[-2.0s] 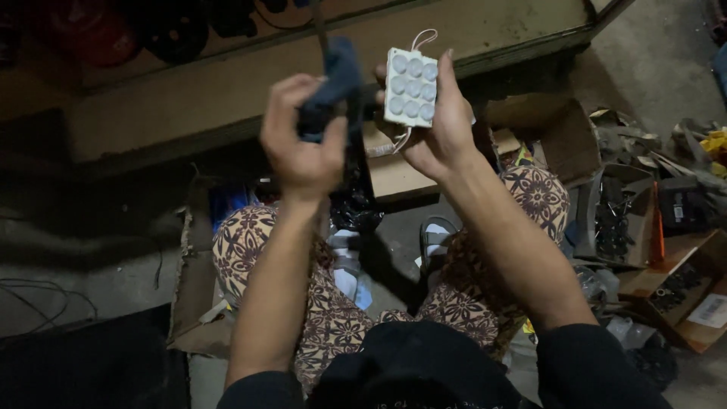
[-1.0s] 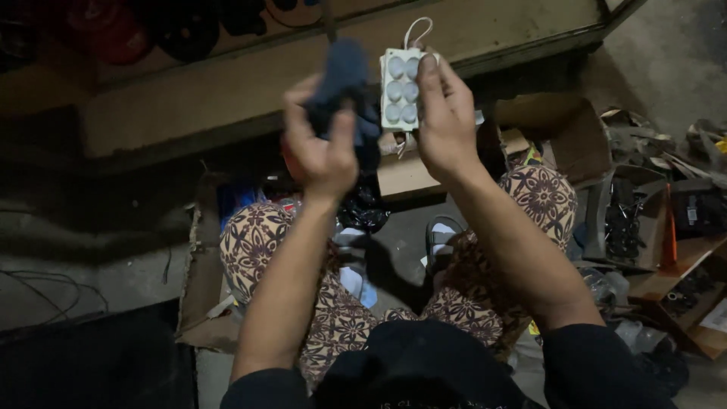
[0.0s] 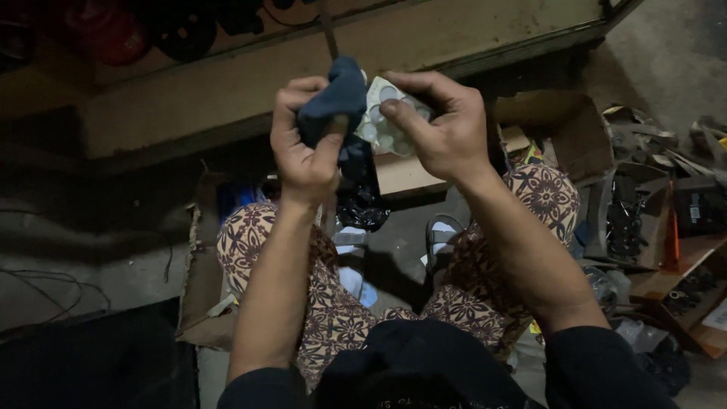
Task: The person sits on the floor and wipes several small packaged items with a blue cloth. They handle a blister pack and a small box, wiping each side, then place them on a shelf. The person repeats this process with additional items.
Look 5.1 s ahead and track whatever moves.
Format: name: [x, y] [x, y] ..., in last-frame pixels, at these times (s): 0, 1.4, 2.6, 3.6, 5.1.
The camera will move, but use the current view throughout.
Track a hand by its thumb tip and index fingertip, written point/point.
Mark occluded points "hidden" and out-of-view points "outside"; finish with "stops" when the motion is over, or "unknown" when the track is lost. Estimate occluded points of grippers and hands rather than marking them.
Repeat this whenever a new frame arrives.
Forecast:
blue cloth: [335, 102] [359, 120] [328, 107] [370, 123] [336, 127]
white blister-like LED module with wires: [390, 117] [402, 148] [395, 87] [380, 108] [382, 148]
left hand: [347, 116]/[327, 104] [377, 160]/[379, 126] [317, 109]/[319, 82] [356, 128]/[350, 120] [342, 108]/[335, 69]
right hand: [390, 103]/[393, 75] [388, 159]/[399, 83] [418, 71]/[389, 77] [396, 94]/[369, 99] [384, 145]/[379, 117]

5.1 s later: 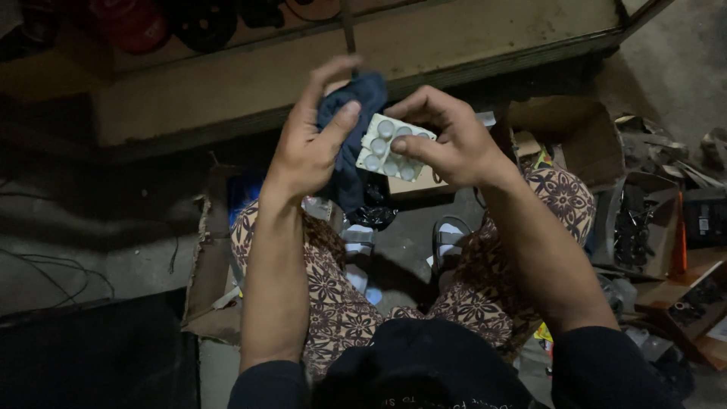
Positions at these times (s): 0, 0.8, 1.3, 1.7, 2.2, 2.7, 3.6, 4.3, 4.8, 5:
blue cloth: [351, 125] [309, 136] [382, 140] [395, 124] [382, 134] [412, 125] [387, 128] [386, 98] [390, 118] [387, 117]
white blister-like LED module with wires: [394, 148] [443, 141] [419, 177] [453, 180] [454, 64] [443, 51] [435, 61] [443, 60] [428, 72] [437, 68]
left hand: [358, 106]/[351, 67] [237, 87]/[291, 102] [387, 159]/[381, 137] [411, 155]/[397, 127] [356, 84]/[369, 86] [399, 112]/[387, 75] [395, 116]/[377, 88] [403, 114]/[368, 49] [392, 125]/[386, 98] [404, 120]/[394, 97]
right hand: [396, 145]/[392, 117] [450, 132]/[439, 102] [424, 168]/[426, 144] [466, 138]/[447, 135] [485, 61]/[449, 51] [445, 69]/[460, 39] [440, 76]/[457, 52] [430, 84]/[474, 66] [421, 90]/[453, 69] [438, 81]/[458, 62]

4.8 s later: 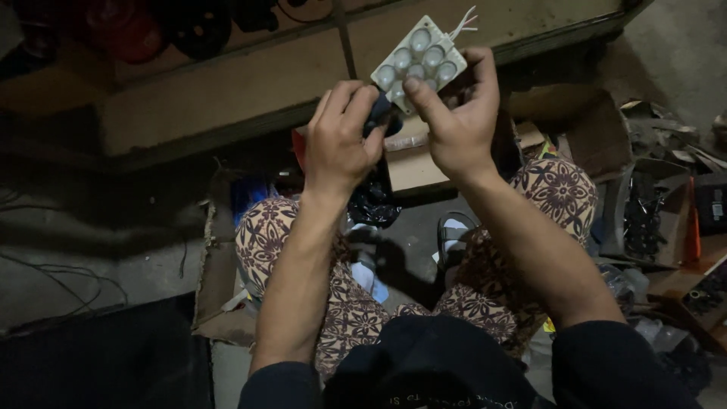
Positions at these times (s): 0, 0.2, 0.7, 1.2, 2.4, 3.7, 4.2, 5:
blue cloth: [382, 114] [378, 112] [385, 116] [374, 125] [373, 129] [352, 122] [345, 113] [343, 123]
white blister-like LED module with wires: [418, 65] [427, 61] [423, 60] [487, 22] [423, 60] [399, 84] [416, 51] [427, 15]
left hand: [384, 121]/[376, 93] [395, 115]/[384, 92] [393, 108]/[370, 97] [385, 105]/[356, 93] [400, 116]/[378, 84] [374, 114]/[360, 85] [347, 87]/[331, 63] [351, 108]/[352, 79]
right hand: [411, 84]/[444, 61] [428, 74]/[448, 54] [417, 79]/[449, 61] [492, 32]/[499, 16] [429, 79]/[448, 51] [416, 92]/[402, 66] [435, 57]/[419, 57] [439, 17]/[428, 22]

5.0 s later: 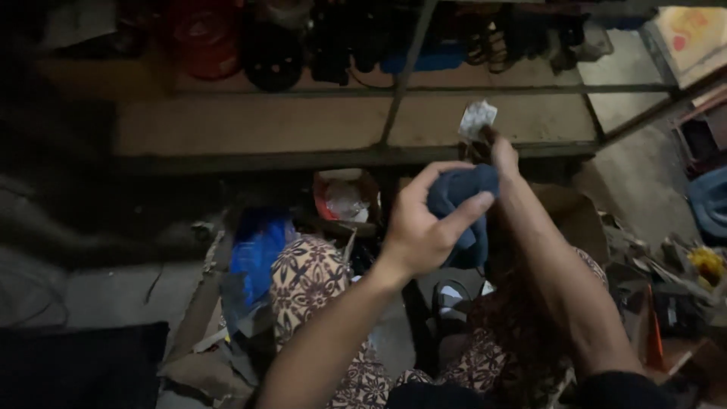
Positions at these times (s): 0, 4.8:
right hand: [488, 125]/[475, 126] [608, 92]/[631, 82]

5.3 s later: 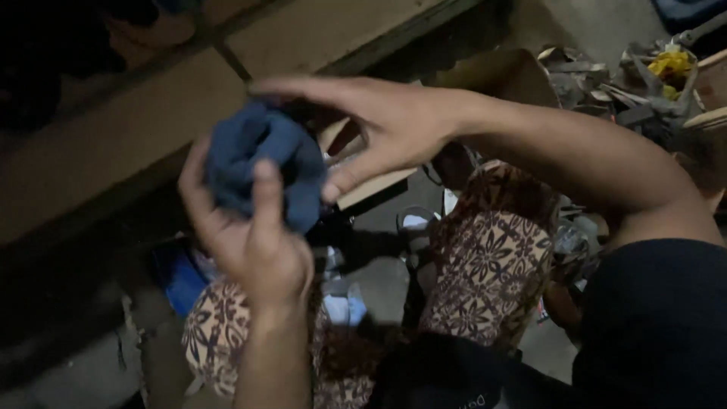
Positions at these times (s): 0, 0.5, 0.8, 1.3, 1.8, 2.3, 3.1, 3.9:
blue cloth: [265, 162] [411, 41] [456, 48] [457, 24] [430, 27] [361, 92] [383, 96] [371, 145]
small green circuit board with heatsink: [379, 140] [379, 140] [379, 140] [368, 128] [366, 26] [322, 104] [281, 150] [303, 168]
left hand: [269, 165]/[218, 145] [321, 95]/[303, 86] [358, 138]/[347, 118] [353, 119]/[346, 114] [323, 15]/outside [302, 102]/[319, 57] [258, 129]/[296, 69] [300, 173]/[272, 71]
right hand: [332, 200]/[261, 91] outside [504, 7]/[468, 17] [488, 9]/outside [463, 4]/outside [355, 92]/[371, 47] [384, 98]/[412, 22] [372, 145]/[366, 92]

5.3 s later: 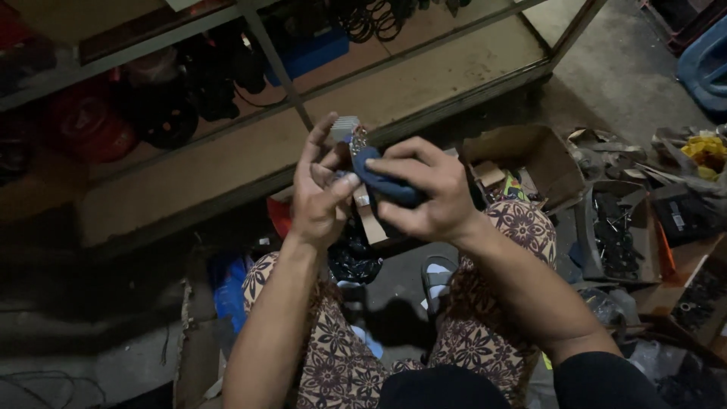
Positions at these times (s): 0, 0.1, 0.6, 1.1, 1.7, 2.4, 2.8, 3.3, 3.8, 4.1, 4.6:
blue cloth: [386, 182] [393, 175] [390, 183] [384, 184] [375, 192] [394, 174] [391, 187] [390, 179] [404, 164] [400, 168] [398, 182]
small green circuit board with heatsink: [353, 141] [353, 141] [353, 146] [348, 148] [332, 145] [341, 153] [335, 145] [344, 149] [347, 156] [353, 154] [342, 154]
left hand: [356, 184]/[337, 115] [354, 183]/[334, 114] [358, 185]/[334, 118] [353, 187]/[334, 121] [333, 186]/[310, 116] [338, 193]/[317, 118] [333, 187]/[300, 110] [357, 179]/[303, 114] [359, 180]/[328, 122] [362, 183]/[328, 123] [351, 183]/[323, 130]
right hand: [386, 198]/[378, 156] [391, 189]/[385, 149] [391, 195]/[379, 155] [385, 201]/[370, 163] [378, 212]/[360, 175] [397, 178]/[393, 135] [392, 187]/[380, 147] [393, 176]/[379, 140] [406, 152]/[394, 122] [390, 155]/[384, 123] [395, 156]/[380, 136]

